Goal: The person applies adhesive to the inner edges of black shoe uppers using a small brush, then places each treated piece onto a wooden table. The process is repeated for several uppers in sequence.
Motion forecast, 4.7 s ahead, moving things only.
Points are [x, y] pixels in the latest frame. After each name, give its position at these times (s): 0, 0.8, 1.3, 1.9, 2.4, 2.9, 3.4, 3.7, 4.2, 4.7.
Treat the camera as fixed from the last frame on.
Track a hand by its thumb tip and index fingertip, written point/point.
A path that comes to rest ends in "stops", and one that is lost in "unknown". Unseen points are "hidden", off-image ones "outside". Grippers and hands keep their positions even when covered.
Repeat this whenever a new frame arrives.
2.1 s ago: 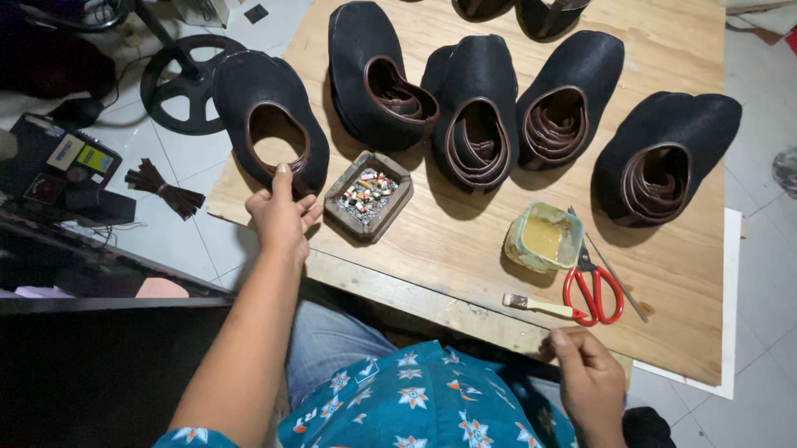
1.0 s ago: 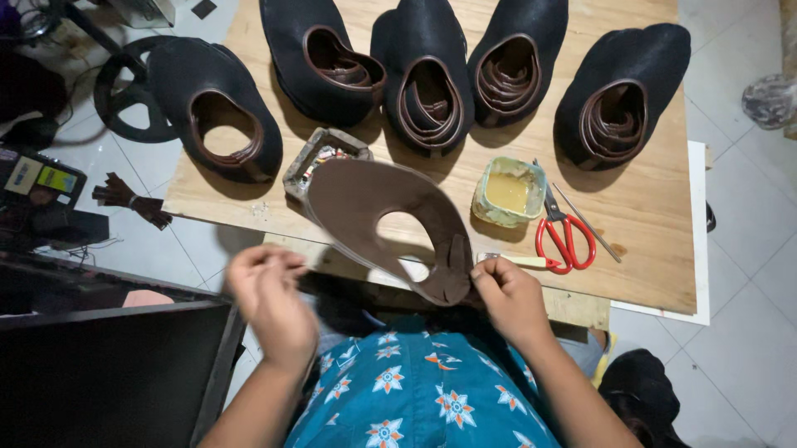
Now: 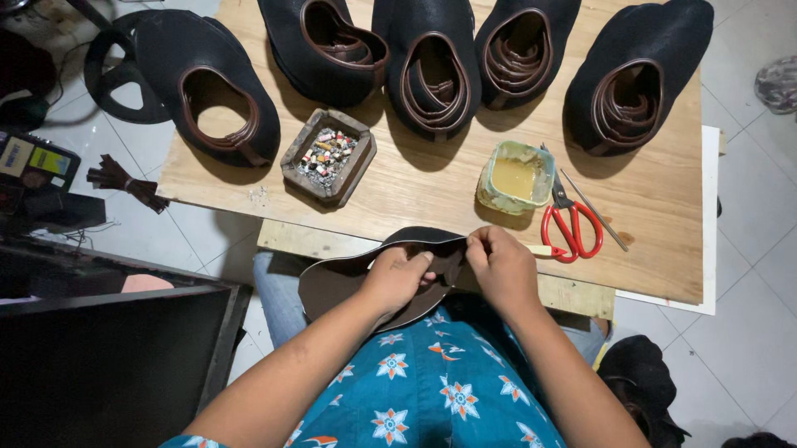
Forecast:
black shoe upper with brown lining: [374, 274] [374, 260] [377, 241] stops
small glue brush with red tip: [543, 250] [536, 252] [562, 179] [526, 208] [451, 225] [479, 228] [561, 166] [489, 220] [443, 214] [433, 217]
left hand: [430, 256]/[433, 267] [434, 239]/[425, 222] [433, 236]/[432, 205] [435, 241]/[439, 214] [436, 246]/[441, 220] [438, 251]/[438, 227] [434, 250]/[427, 199] [436, 250]/[433, 204] [438, 250]/[435, 210] [437, 251]/[430, 201]
right hand: [470, 240]/[475, 240] [543, 267]/[554, 259] [572, 184]/[579, 176] [538, 216]/[537, 205] [467, 232]/[469, 222] [501, 231]/[500, 220] [568, 179]/[572, 175] [511, 229]/[510, 216] [457, 231]/[460, 216] [446, 238]/[449, 222]

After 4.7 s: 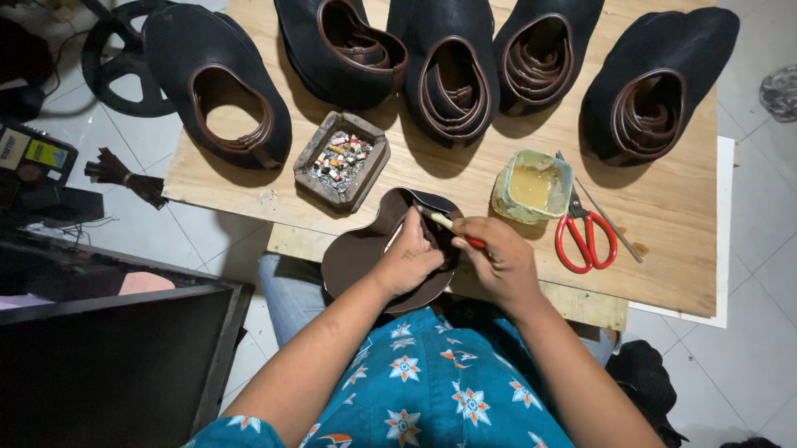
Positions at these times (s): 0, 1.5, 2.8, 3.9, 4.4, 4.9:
black shoe upper with brown lining: [384, 246] [382, 241] [383, 248] [383, 241] [406, 182] [438, 153]
small glue brush with red tip: [451, 227] [472, 234] [476, 245] [502, 238] [533, 241] [492, 253]
left hand: [443, 255]/[438, 204] [434, 230]/[436, 217] [428, 225]/[428, 229] [438, 242]/[423, 253] [466, 363]/[470, 352] [451, 250]/[448, 230]
right hand: [456, 244]/[460, 228] [480, 243]/[485, 229] [485, 258]/[489, 246] [486, 240]/[491, 230] [503, 241]/[504, 246] [480, 247]/[486, 247]

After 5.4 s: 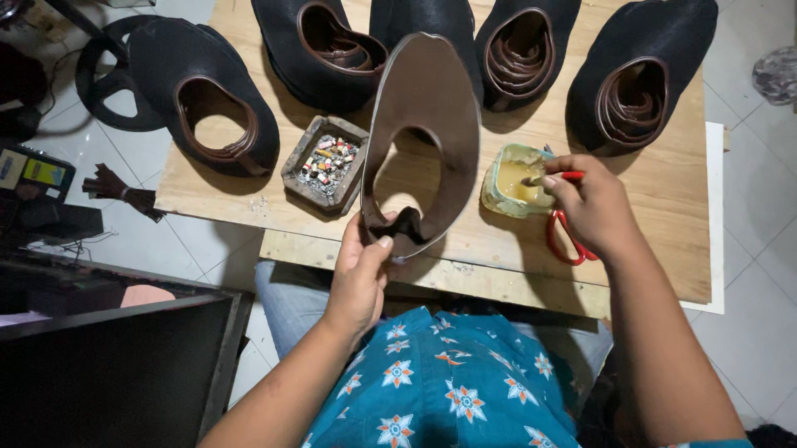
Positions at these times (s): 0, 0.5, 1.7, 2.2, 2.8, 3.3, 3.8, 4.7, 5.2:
black shoe upper with brown lining: [421, 143] [420, 160] [467, 210] [463, 216] [434, 201] [436, 207] [433, 212] [443, 200] [430, 213]
small glue brush with red tip: [553, 178] [593, 214] [438, 258] [452, 260] [483, 254] [445, 265] [460, 275] [508, 242] [564, 188]
left hand: [386, 242]/[383, 207] [357, 236]/[367, 206] [397, 256]/[394, 220] [400, 255]/[391, 217] [388, 273]/[374, 221] [385, 279]/[377, 225] [378, 278]/[369, 223] [366, 278]/[377, 228] [358, 274]/[357, 231]
right hand: [548, 179]/[550, 169] [608, 197]/[603, 196] [439, 267]/[438, 255] [452, 268]/[452, 256] [483, 260]/[485, 242] [450, 275]/[445, 259] [472, 286]/[467, 275] [538, 230]/[540, 221] [564, 187]/[572, 177]

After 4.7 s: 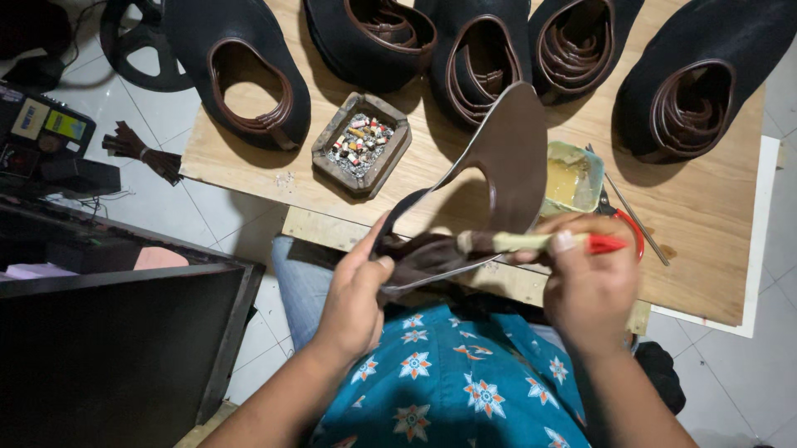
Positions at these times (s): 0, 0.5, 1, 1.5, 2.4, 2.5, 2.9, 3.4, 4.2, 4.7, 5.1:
black shoe upper with brown lining: [473, 193] [457, 205] [456, 212] [458, 205] [482, 219] [482, 217] [448, 213] [425, 203] [427, 214] [434, 212] [441, 226]
small glue brush with red tip: [538, 243] [598, 192] [596, 242] [512, 256] [485, 251] [509, 247] [604, 189] [600, 227] [489, 259] [435, 281] [438, 280]
left hand: [386, 266]/[401, 215] [377, 260]/[379, 216] [396, 263]/[388, 212] [388, 256]/[389, 220] [397, 264]/[401, 228] [394, 261]/[402, 228] [373, 265]/[377, 228] [353, 271]/[368, 237] [355, 277]/[367, 238] [363, 279]/[367, 242] [362, 281]/[366, 245]
right hand: [571, 234]/[575, 225] [598, 190]/[608, 181] [620, 234]/[612, 223] [534, 253]/[527, 239] [500, 244]/[503, 236] [539, 233]/[542, 229] [610, 182]/[618, 176] [627, 225]/[620, 215] [490, 265]/[492, 254] [443, 278]/[432, 269] [455, 275]/[444, 267]

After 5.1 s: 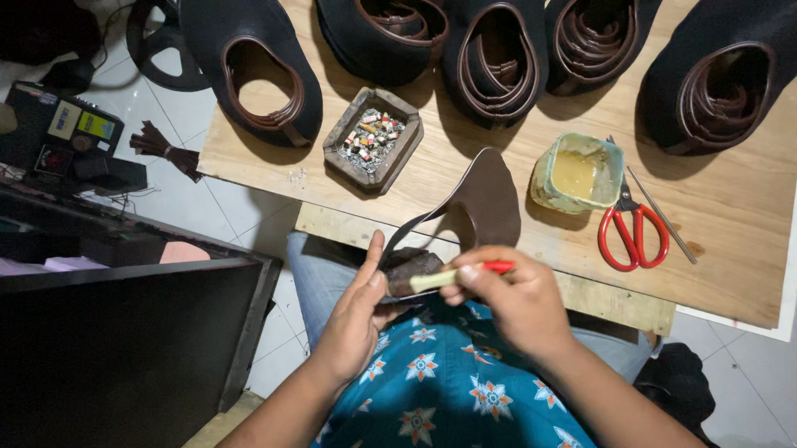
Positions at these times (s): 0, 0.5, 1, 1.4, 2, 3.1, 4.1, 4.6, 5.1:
black shoe upper with brown lining: [455, 221] [431, 215] [443, 208] [444, 198] [444, 202] [441, 205] [445, 207] [425, 180] [418, 189]
small glue brush with red tip: [451, 276] [612, 176] [586, 224] [438, 264] [459, 246] [445, 275] [436, 289] [455, 307] [544, 251]
left hand: [375, 277]/[380, 241] [363, 266]/[383, 232] [374, 255]/[390, 222] [384, 260]/[387, 220] [387, 269]/[384, 224] [399, 311]/[418, 239] [384, 272]/[387, 228] [388, 268]/[389, 232] [355, 266]/[367, 216]
right hand: [469, 272]/[458, 263] [609, 176]/[620, 170] [598, 233]/[600, 215] [439, 273]/[442, 258] [485, 246]/[479, 234] [466, 287]/[459, 276] [451, 292]/[444, 286] [475, 300]/[472, 294] [571, 240]/[580, 233]

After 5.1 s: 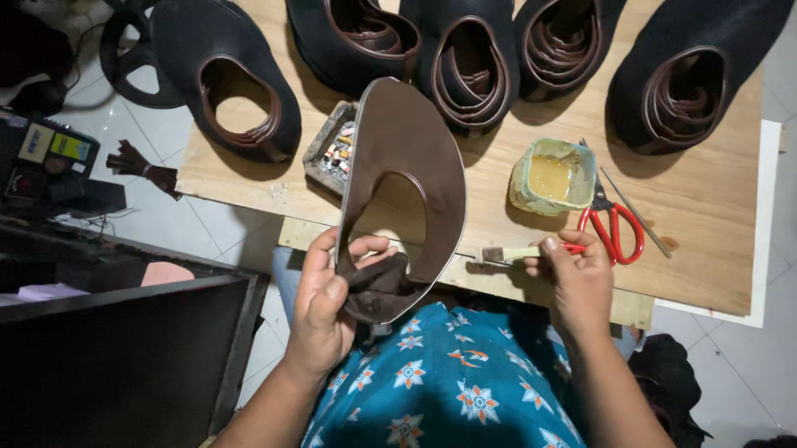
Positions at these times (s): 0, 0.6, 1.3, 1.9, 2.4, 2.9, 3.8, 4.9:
black shoe upper with brown lining: [398, 199] [416, 109] [515, 115] outside outside outside outside outside
small glue brush with red tip: [528, 253] [511, 260] [524, 260] stops
black shoe upper with brown lining: [228, 78] [228, 78] [228, 78] [228, 78] [228, 78] [228, 78] [228, 78] [202, 113]
left hand: [340, 278]/[351, 227] [371, 192]/[388, 149] [457, 205]/[461, 146] [459, 191]/[450, 190] [451, 224]/[439, 219] [446, 245]/[448, 218] [469, 199]/[460, 189] [261, 192]/[247, 180]
right hand: [553, 240]/[561, 233] [538, 256]/[558, 238] [541, 243]/[553, 227] outside outside outside [566, 216]/[560, 217] [551, 272]/[543, 268]

